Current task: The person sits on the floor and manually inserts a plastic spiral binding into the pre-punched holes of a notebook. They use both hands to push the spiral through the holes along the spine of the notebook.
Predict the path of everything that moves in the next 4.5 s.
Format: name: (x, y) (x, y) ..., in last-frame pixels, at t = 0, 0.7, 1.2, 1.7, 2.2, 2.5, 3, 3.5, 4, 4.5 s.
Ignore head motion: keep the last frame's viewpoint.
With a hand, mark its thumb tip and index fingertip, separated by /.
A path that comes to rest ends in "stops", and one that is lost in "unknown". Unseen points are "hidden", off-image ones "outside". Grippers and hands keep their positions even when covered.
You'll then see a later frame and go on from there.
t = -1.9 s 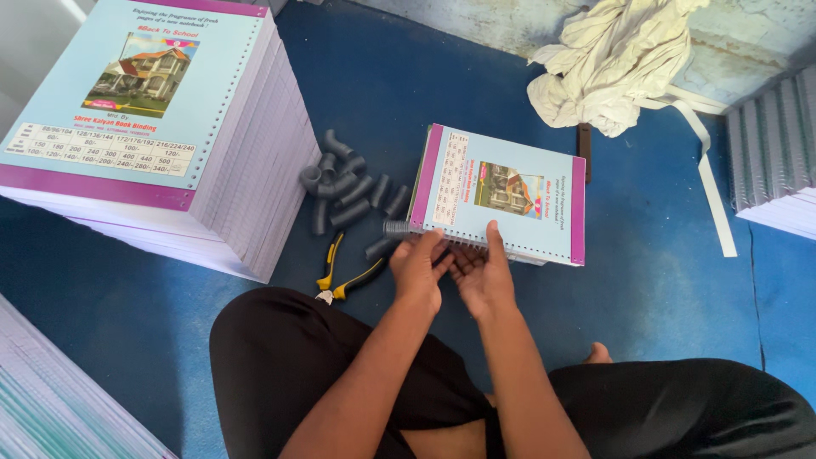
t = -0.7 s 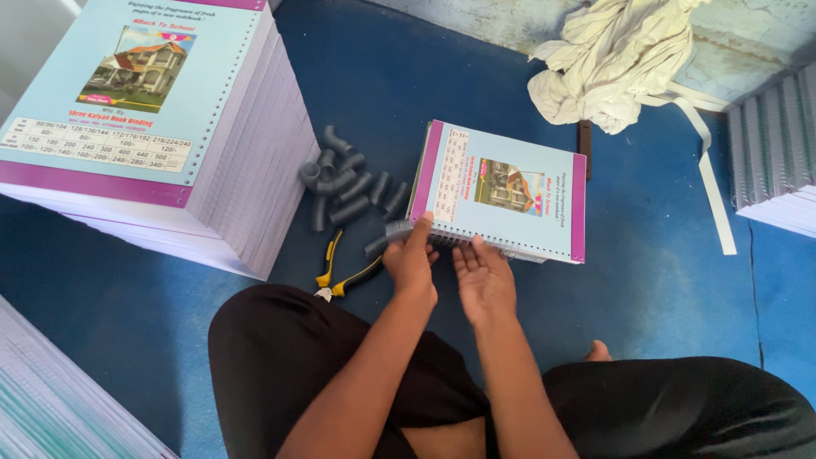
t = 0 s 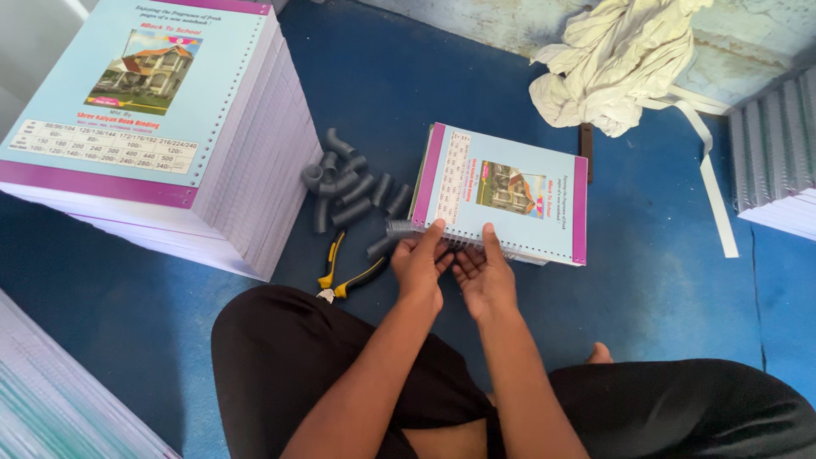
left hand: (439, 224)/(429, 233) (436, 224)/(429, 233) (439, 229)/(434, 226) (442, 216)/(436, 229) (441, 238)/(434, 224) (445, 229)/(437, 228) (431, 218)/(436, 226) (427, 227)/(424, 231) (424, 214)/(427, 223) (450, 235)/(442, 230)
right hand: (491, 231)/(476, 238) (522, 247)/(502, 241) (528, 227)/(491, 241) (492, 245)/(491, 234) (503, 227)/(485, 244) (507, 230)/(479, 236) (480, 241)/(482, 237) (488, 226)/(472, 235) (487, 241)/(487, 236) (499, 224)/(481, 246)

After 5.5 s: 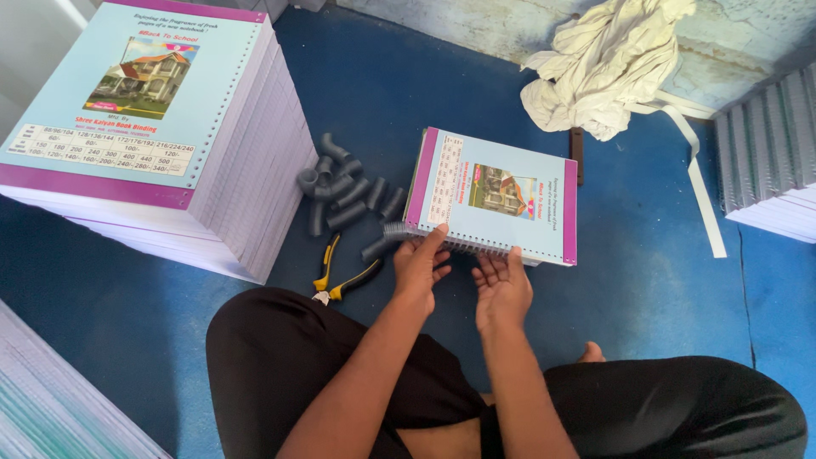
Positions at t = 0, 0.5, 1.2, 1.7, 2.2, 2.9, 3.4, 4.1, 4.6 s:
left hand: (442, 229)/(437, 237) (437, 228)/(438, 234) (427, 218)/(424, 236) (446, 239)/(437, 228) (447, 223)/(443, 237) (419, 230)/(418, 226) (423, 220)/(424, 224) (425, 223)/(427, 226) (425, 227)/(429, 228)
right hand: (518, 250)/(501, 248) (523, 241)/(498, 251) (477, 247)/(477, 238) (484, 232)/(475, 243) (488, 240)/(486, 236) (499, 228)/(484, 250) (544, 247)/(522, 244) (547, 218)/(524, 233) (525, 239)/(511, 243)

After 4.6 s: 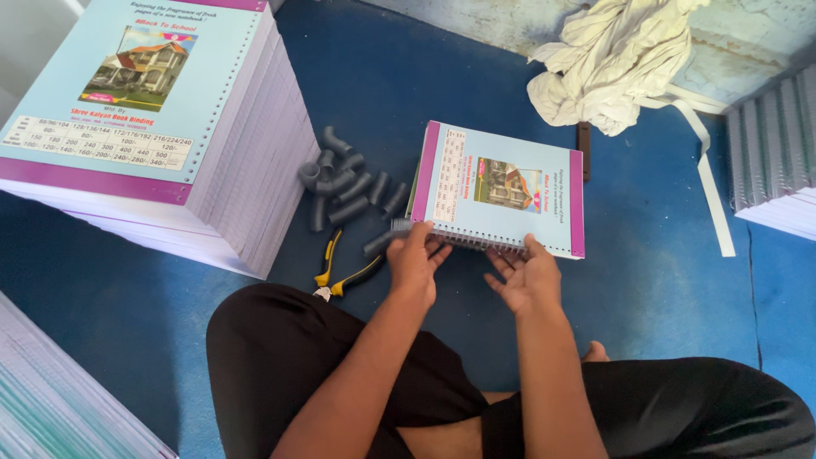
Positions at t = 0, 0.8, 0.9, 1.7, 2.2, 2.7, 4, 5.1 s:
left hand: (428, 224)/(431, 225) (435, 216)/(432, 226) (434, 216)/(433, 225) (455, 227)/(446, 235) (450, 226)/(443, 233) (441, 225)/(441, 227) (418, 214)/(425, 221) (416, 216)/(422, 216)
right hand: (530, 236)/(515, 240) (496, 251)/(499, 240) (495, 247)/(500, 238) (516, 231)/(490, 240) (531, 247)/(507, 244) (532, 240)/(510, 243) (491, 240)/(493, 240) (478, 232)/(477, 236)

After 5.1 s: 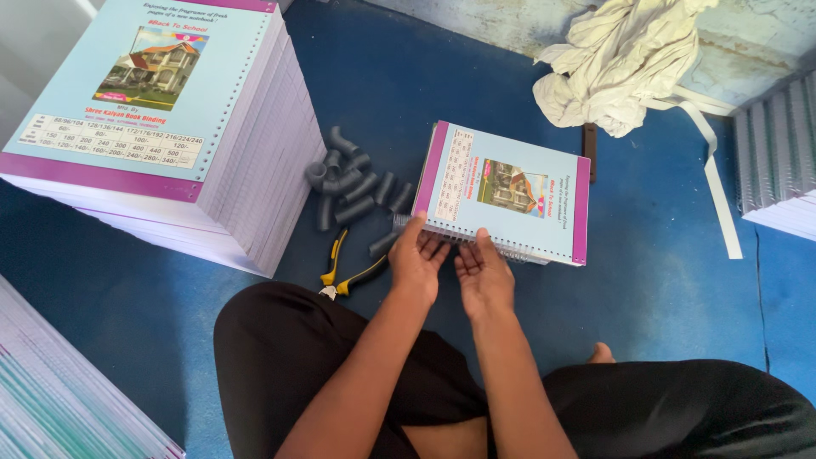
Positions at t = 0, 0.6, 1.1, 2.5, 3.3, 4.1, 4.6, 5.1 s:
left hand: (420, 217)/(426, 217) (448, 227)/(441, 222) (448, 220)/(446, 232) (430, 229)/(428, 229) (434, 218)/(433, 228) (442, 222)/(434, 231) stops
right hand: (482, 234)/(481, 237) (491, 231)/(478, 237) (516, 239)/(502, 242) (498, 230)/(489, 241) (494, 247)/(494, 242) (504, 234)/(490, 241) (541, 253)/(521, 248) (542, 247)/(519, 249)

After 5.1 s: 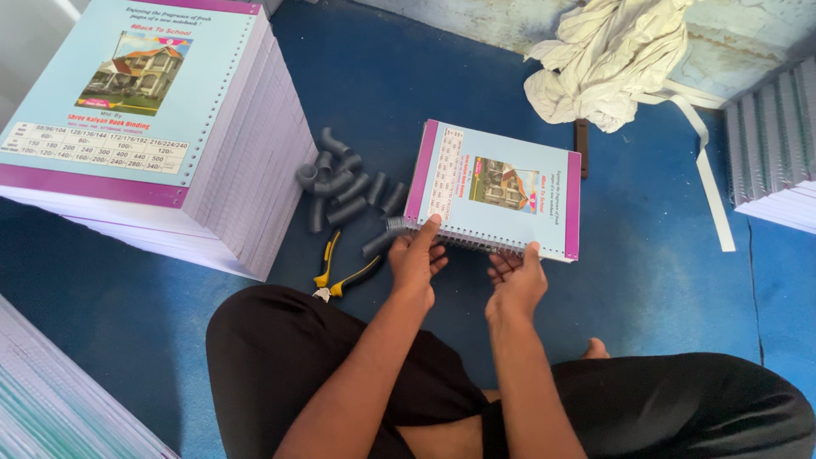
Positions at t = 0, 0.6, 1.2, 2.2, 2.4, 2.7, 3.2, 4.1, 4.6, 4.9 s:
left hand: (436, 218)/(428, 233) (435, 224)/(434, 224) (425, 218)/(426, 224) (446, 223)/(444, 222) (452, 230)/(448, 228) (452, 220)/(444, 234) (434, 227)/(440, 226) (419, 220)/(427, 221) (427, 213)/(423, 228) (425, 211)/(426, 231)
right hand: (537, 243)/(514, 246) (532, 234)/(505, 235) (513, 234)/(505, 244) (488, 226)/(485, 235) (493, 223)/(480, 238) (476, 235)/(475, 229) (473, 226)/(476, 233) (486, 228)/(482, 236) (494, 234)/(481, 233) (539, 251)/(521, 247)

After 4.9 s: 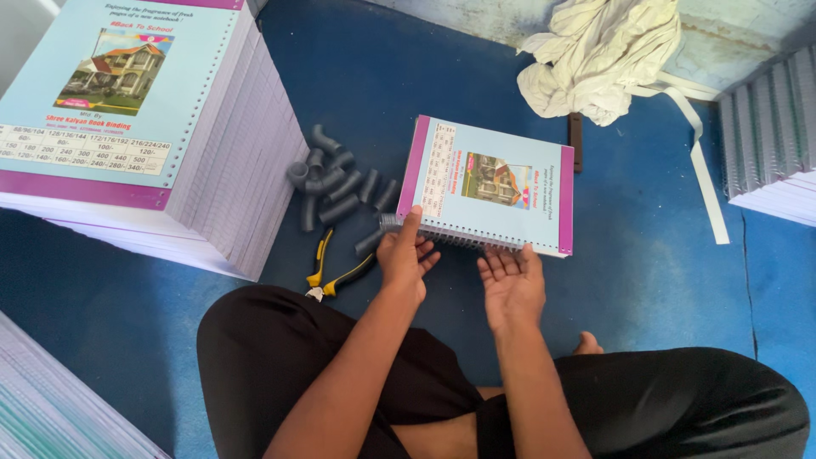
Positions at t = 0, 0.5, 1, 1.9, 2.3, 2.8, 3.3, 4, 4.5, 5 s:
left hand: (416, 209)/(417, 229) (413, 218)/(416, 235) (428, 219)/(433, 226) (436, 221)/(432, 231) (439, 230)/(436, 223) (440, 220)/(436, 228) (430, 229)/(427, 221) (419, 214)/(427, 223) (420, 218)/(420, 228) (456, 234)/(452, 234)
right hand: (531, 247)/(513, 243) (534, 229)/(510, 249) (531, 241)/(513, 244) (509, 245)/(509, 242) (522, 234)/(507, 251) (498, 248)/(502, 239) (507, 230)/(499, 252) (495, 240)/(491, 244) (509, 233)/(491, 244) (505, 237)/(491, 248)

